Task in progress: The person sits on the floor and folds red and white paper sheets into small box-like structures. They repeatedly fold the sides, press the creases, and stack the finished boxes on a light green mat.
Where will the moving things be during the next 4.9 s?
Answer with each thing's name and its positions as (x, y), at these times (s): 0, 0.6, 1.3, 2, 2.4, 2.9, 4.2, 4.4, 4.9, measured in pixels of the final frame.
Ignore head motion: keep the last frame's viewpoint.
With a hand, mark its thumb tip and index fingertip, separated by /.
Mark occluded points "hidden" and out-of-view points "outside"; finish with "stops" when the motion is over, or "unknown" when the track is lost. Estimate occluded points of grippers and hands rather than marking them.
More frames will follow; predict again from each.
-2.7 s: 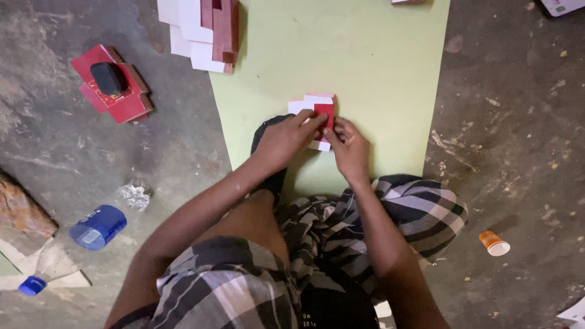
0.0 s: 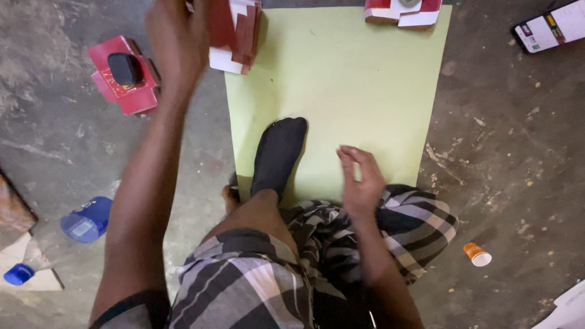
bundle of red and white box sheets: (218, 23) (320, 161) (327, 130) (322, 129) (302, 127) (313, 124) (292, 120) stops
left hand: outside/(195, 3) (320, 142)/(327, 131) (314, 126)/(314, 95) (304, 123)/(311, 106) (293, 135)/(295, 128) (313, 149)/(319, 143) (299, 133)/(301, 126) (300, 136)/(294, 134) (302, 136)/(304, 129)
right hand: (341, 149)/(342, 144) (338, 150)/(344, 137) (342, 130)/(345, 118) (333, 132)/(338, 123) (313, 144)/(309, 138) (337, 146)/(339, 145) (312, 199)/(308, 195) (328, 143)/(326, 136) (318, 138)/(332, 120)

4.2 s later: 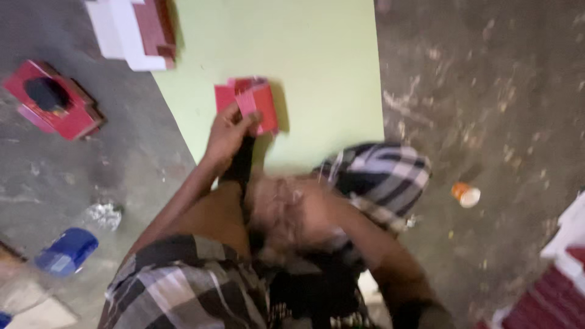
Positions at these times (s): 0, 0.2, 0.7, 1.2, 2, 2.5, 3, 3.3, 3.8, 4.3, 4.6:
bundle of red and white box sheets: (249, 105) (252, 107) (252, 106) (258, 107) (260, 107) (255, 108) (253, 108) (260, 108) stops
left hand: (258, 117)/(261, 109) (263, 119)/(258, 119) (262, 119)/(264, 111) (262, 117)/(264, 112) (262, 119)/(265, 111) (259, 122)/(263, 109) (261, 120)/(265, 110) (263, 119)/(268, 113) (261, 119)/(266, 111) (267, 119)/(260, 119) (258, 119)/(256, 121)
right hand: (282, 180)/(278, 177) (291, 119)/(288, 112) (281, 117)/(291, 94) (282, 109)/(288, 95) (281, 109)/(304, 87) (279, 112)/(303, 87) (277, 117)/(302, 90) (281, 114)/(303, 86) (279, 117)/(303, 88) (293, 140)/(292, 136) (288, 149)/(290, 134)

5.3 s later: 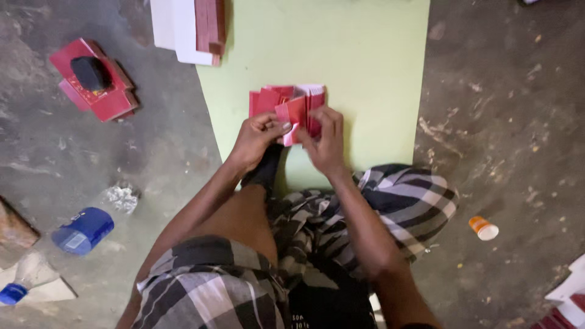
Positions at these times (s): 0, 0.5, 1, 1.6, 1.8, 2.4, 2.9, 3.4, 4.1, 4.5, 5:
right hand: (309, 122)/(319, 109) (307, 121)/(316, 110) (311, 119)/(320, 108) (308, 120)/(334, 96) (307, 119)/(342, 91) (303, 123)/(344, 91) (314, 116)/(327, 99) (313, 206)/(313, 192) (305, 122)/(344, 89) (300, 125)/(344, 90) (303, 120)/(346, 88)

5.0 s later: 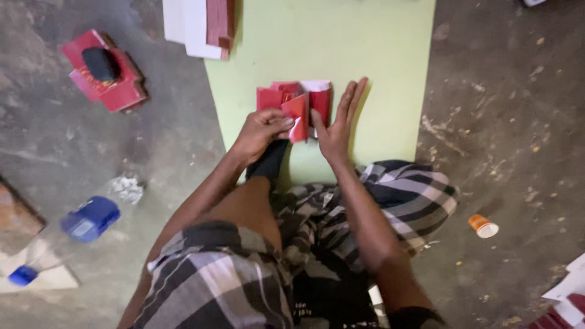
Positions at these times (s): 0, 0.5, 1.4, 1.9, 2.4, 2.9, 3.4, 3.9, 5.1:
left hand: (287, 121)/(290, 120) (288, 123)/(291, 120) (288, 121)/(292, 119) (290, 120)/(293, 119) (289, 121)/(293, 120) (290, 118)/(292, 118) (294, 114)/(287, 93) (309, 103)/(296, 89) (305, 108)/(330, 86)
right hand: (307, 116)/(350, 85) (313, 111)/(355, 84) (303, 119)/(351, 86) (309, 116)/(354, 84) (304, 120)/(354, 86) (307, 115)/(353, 82) (320, 115)/(337, 91) (336, 120)/(327, 113) (321, 125)/(326, 110)

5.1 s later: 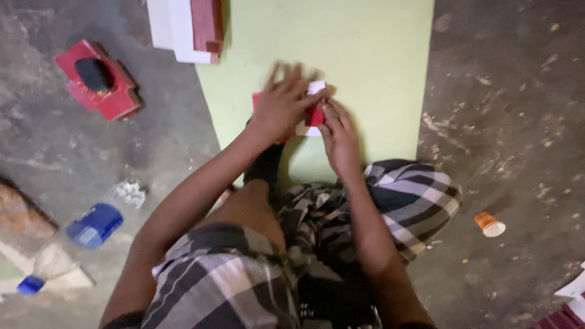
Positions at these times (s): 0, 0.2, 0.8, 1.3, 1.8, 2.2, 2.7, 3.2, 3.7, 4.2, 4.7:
left hand: (304, 107)/(328, 84) (274, 85)/(297, 117) (293, 118)/(301, 117) (294, 115)/(299, 108) (289, 127)/(294, 117) (289, 126)/(294, 116) (288, 128)/(292, 119) (292, 121)/(294, 123) (291, 125)/(295, 120) (294, 117)/(296, 119) (296, 114)/(303, 111)
right hand: (321, 123)/(325, 108) (330, 125)/(330, 118) (301, 130)/(300, 124) (327, 129)/(325, 123) (313, 116)/(345, 86) (305, 119)/(346, 85) (307, 119)/(353, 88) (310, 113)/(350, 82) (311, 112)/(353, 83) (305, 119)/(345, 83) (309, 110)/(354, 76)

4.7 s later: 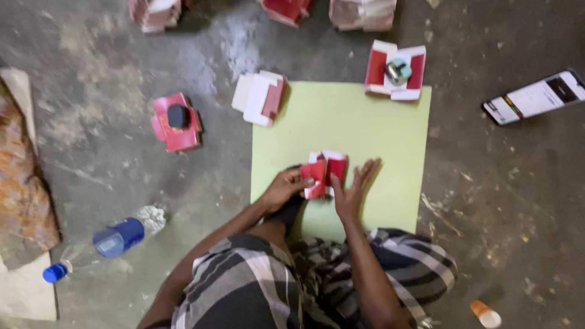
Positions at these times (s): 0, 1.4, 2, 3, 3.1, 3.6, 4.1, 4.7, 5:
left hand: (312, 180)/(318, 180) (309, 177)/(316, 176) (303, 178)/(304, 179) (306, 179)/(308, 180) (308, 179)/(308, 184) (307, 178)/(308, 181) (307, 178)/(310, 180) (307, 178)/(309, 181) (306, 181)/(305, 187)
right hand: (324, 179)/(366, 158) (329, 177)/(360, 159) (316, 248)/(309, 243) (321, 178)/(356, 155) (320, 181)/(356, 156) (322, 178)/(361, 156) (320, 178)/(362, 155) (321, 178)/(361, 155) (317, 180)/(361, 157)

